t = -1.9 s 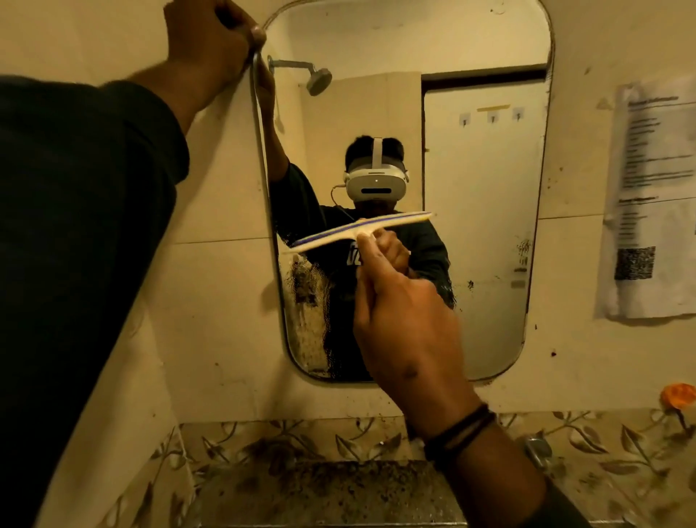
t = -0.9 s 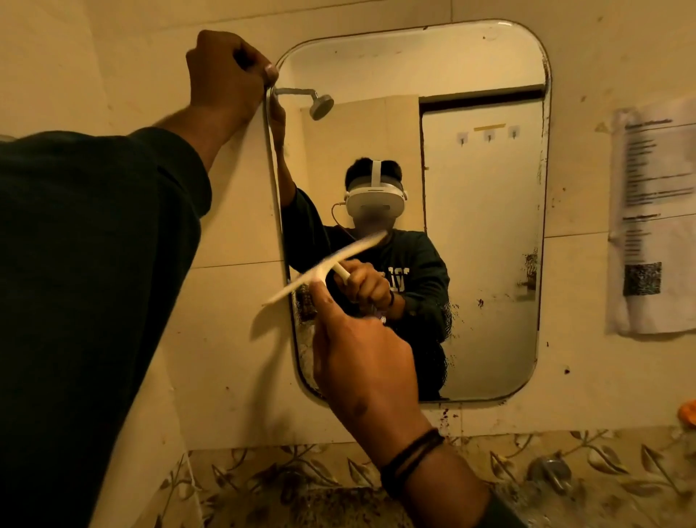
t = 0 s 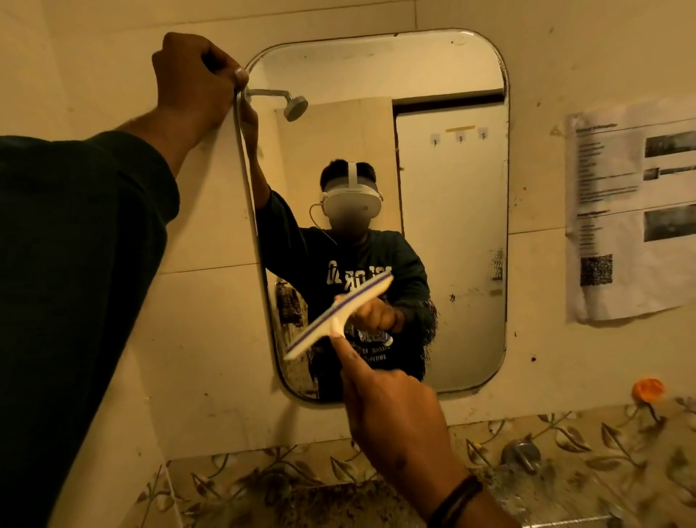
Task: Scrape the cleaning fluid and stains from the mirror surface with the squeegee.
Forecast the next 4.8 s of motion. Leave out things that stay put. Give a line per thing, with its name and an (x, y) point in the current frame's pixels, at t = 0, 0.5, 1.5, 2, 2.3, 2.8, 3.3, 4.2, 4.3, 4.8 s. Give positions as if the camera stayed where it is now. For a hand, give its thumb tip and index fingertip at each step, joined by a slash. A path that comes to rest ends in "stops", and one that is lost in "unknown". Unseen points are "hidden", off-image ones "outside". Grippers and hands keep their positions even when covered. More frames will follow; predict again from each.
white squeegee with blue striped handle: (336, 331) (300, 354) (318, 386) (335, 397) (368, 381) (394, 281) (454, 344) (485, 299) (474, 285) (463, 363)
right hand: (342, 372)/(343, 319) (314, 393)/(296, 346) (350, 404)/(328, 383) (380, 432)/(349, 394) (413, 412)/(382, 375) (413, 320)/(396, 282) (459, 382)/(447, 334) (491, 329)/(485, 290) (479, 314)/(473, 275) (464, 404)/(468, 349)

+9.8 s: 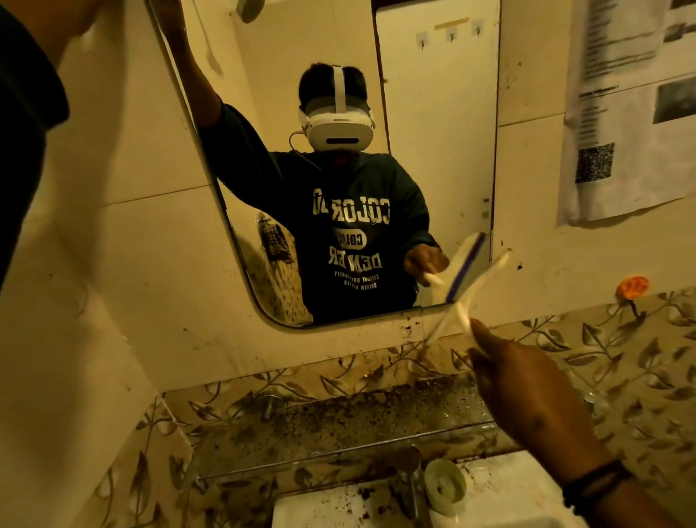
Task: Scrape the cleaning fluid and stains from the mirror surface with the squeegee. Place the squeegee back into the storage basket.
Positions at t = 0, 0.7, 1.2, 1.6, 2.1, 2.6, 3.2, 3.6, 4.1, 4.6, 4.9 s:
white squeegee with blue striped handle: hidden hidden hidden (676, 308) outside outside outside outside outside outside outside

